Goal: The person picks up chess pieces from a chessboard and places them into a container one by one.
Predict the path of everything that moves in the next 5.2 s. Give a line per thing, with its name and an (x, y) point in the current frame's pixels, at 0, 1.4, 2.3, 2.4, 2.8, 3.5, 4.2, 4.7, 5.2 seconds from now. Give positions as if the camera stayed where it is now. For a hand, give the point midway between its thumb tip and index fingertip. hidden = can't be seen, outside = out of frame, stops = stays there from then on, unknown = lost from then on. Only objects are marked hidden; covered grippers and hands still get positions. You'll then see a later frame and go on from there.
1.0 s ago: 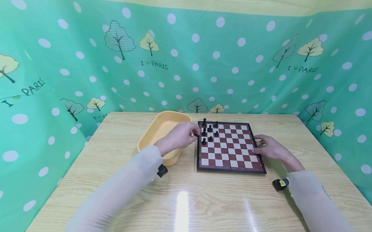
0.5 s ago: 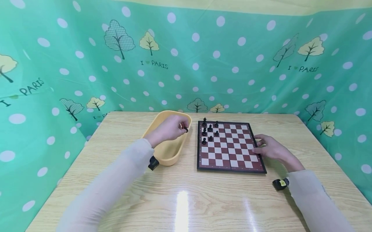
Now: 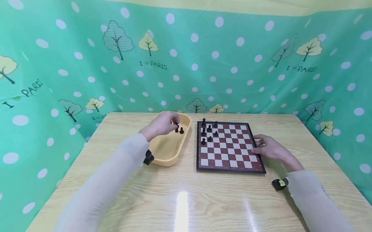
left hand: (175, 125) (168, 126) (169, 128) (169, 128) (168, 127) (169, 125) (175, 128) (185, 131) (195, 135)

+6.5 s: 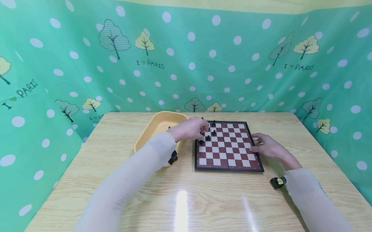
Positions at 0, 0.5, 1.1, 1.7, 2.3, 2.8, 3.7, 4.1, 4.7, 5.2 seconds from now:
black chess pawn: (201, 141) (201, 141) (202, 141) (203, 141) (204, 141) (206, 141) (191, 133) (181, 129) (170, 124) (168, 125)
left hand: (204, 136) (204, 139) (201, 141) (201, 142) (201, 142) (204, 142) (189, 134) (177, 129) (167, 124) (164, 126)

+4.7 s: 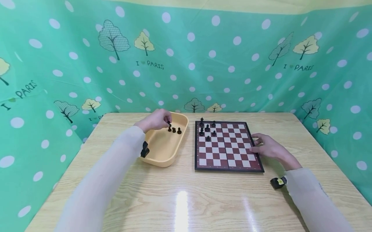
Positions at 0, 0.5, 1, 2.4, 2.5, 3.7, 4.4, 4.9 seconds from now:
black chess pawn: (170, 124) (167, 125) (174, 132) (177, 137) (177, 137) (177, 137) hidden hidden
left hand: (166, 125) (164, 126) (170, 133) (173, 134) (173, 133) (190, 130) (203, 136) (206, 136)

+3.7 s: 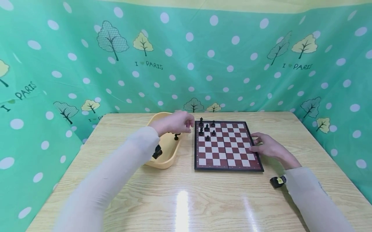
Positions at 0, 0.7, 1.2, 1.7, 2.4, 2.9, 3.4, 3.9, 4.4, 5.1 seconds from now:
black chess pawn: (208, 139) (208, 139) (208, 139) (208, 137) (209, 138) (209, 139) (209, 140) (209, 139) (206, 138) (192, 136)
left hand: (189, 130) (202, 136) (205, 136) (206, 137) (206, 138) (207, 138) (207, 139) (207, 138) (203, 138) (188, 135)

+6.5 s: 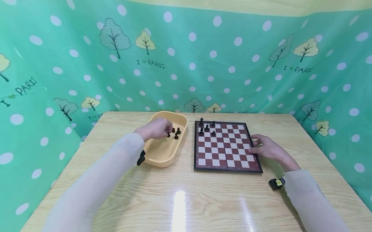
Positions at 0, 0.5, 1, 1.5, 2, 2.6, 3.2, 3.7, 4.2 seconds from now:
left hand: (164, 134) (164, 136) (164, 139) (163, 139) (163, 136) (170, 132) (176, 130) (183, 130) (192, 132)

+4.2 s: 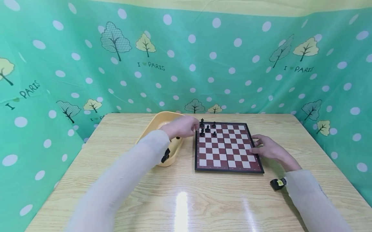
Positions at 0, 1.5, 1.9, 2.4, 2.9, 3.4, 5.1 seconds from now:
tall black chess piece: (202, 133) (203, 133) (203, 133) (203, 133) (203, 133) (205, 133) (179, 128)
left hand: (192, 132) (200, 130) (201, 130) (201, 131) (202, 132) (203, 132) (175, 129)

